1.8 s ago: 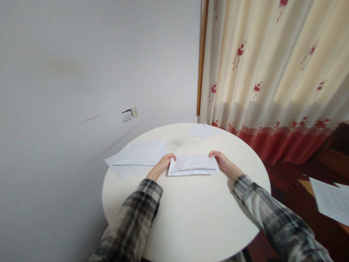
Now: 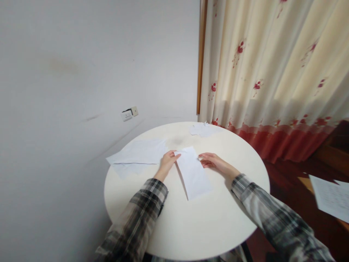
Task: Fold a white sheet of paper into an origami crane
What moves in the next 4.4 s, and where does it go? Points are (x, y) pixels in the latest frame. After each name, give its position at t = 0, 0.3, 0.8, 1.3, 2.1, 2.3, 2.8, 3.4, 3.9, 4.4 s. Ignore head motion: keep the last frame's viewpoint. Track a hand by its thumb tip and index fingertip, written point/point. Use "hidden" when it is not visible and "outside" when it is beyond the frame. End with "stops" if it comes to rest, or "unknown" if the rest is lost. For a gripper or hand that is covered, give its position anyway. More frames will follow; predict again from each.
folded white paper: (192, 172) (198, 179) (197, 179) (198, 180) (197, 180) (197, 180) (197, 179) stops
left hand: (181, 155)/(179, 152) (191, 157)/(190, 155) (188, 154)/(187, 153) (188, 154)/(187, 154) (187, 154)/(187, 153) (187, 154)/(187, 153) (188, 155)/(187, 152) (187, 154)/(187, 153) (187, 154)/(186, 153) (186, 153)/(185, 152)

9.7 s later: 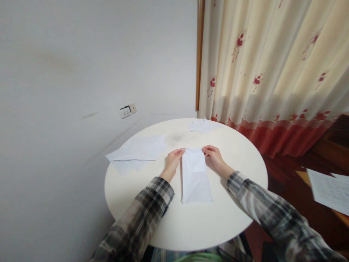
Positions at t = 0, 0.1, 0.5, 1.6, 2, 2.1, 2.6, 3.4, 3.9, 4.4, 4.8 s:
right hand: (204, 151)/(203, 151) (203, 150)/(203, 152) (202, 151)/(202, 151) (201, 150)/(202, 151) (201, 151)/(203, 152) (202, 150)/(203, 152) (201, 152)/(201, 154) (204, 151)/(203, 153) (203, 152)/(203, 154) (203, 153)/(203, 154) (198, 156)/(200, 156)

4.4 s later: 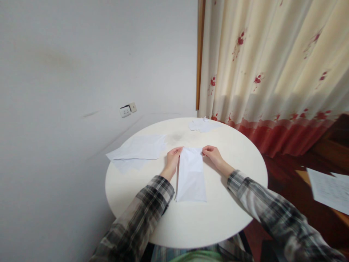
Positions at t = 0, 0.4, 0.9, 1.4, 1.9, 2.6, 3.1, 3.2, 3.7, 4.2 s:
folded white paper: (191, 174) (190, 177) (197, 158) (196, 158) (198, 160) (197, 153) stops
left hand: (182, 150)/(183, 148) (187, 150)/(187, 150) (191, 156)/(189, 155) (187, 156)/(187, 156) (188, 157)/(190, 158) (182, 149)/(180, 147) (181, 148)/(179, 147) (181, 148)/(179, 147) (181, 149)/(178, 147) (180, 150)/(178, 151)
right hand: (204, 152)/(203, 153) (198, 155)/(200, 155) (213, 144)/(213, 144) (211, 145)/(211, 142) (208, 146)/(207, 145) (213, 143)/(213, 141) (213, 143)/(214, 142) (213, 143)/(214, 142) (213, 143)/(214, 142) (212, 146)/(212, 146)

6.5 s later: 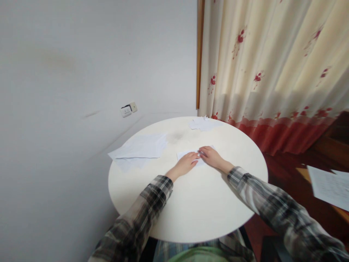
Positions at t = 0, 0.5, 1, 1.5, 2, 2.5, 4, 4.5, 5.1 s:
folded white paper: (197, 157) (196, 157) (197, 158) (197, 158) (199, 159) (199, 160) (193, 151) (191, 147) (193, 140)
left hand: (197, 161)/(201, 159) (202, 164)/(201, 159) (198, 164)/(200, 158) (198, 168)/(201, 158) (190, 171)/(194, 159) (185, 175)/(191, 158) (183, 151)/(183, 150) (179, 148)/(178, 147) (179, 148)/(179, 153)
right hand: (202, 154)/(198, 152) (200, 163)/(196, 151) (201, 166)/(196, 152) unknown

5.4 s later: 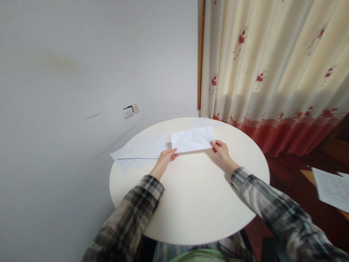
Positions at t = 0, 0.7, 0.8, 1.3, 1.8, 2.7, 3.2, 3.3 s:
folded white paper: (193, 140) (195, 140) (195, 140) (195, 140) (194, 140) (194, 140) (193, 151) (193, 151)
left hand: (179, 150)/(177, 152) (180, 152)/(179, 153) (180, 152)/(179, 153) (180, 152)/(179, 154) (180, 153)/(179, 154) (179, 153)/(177, 153) (176, 156)/(181, 153) (176, 157)/(182, 155)
right hand: (211, 142)/(212, 147) (213, 141)/(213, 144) (213, 141)/(213, 144) (213, 141)/(213, 144) (213, 141)/(213, 144) (212, 141)/(213, 144) (210, 152)/(209, 147) (211, 153)/(209, 148)

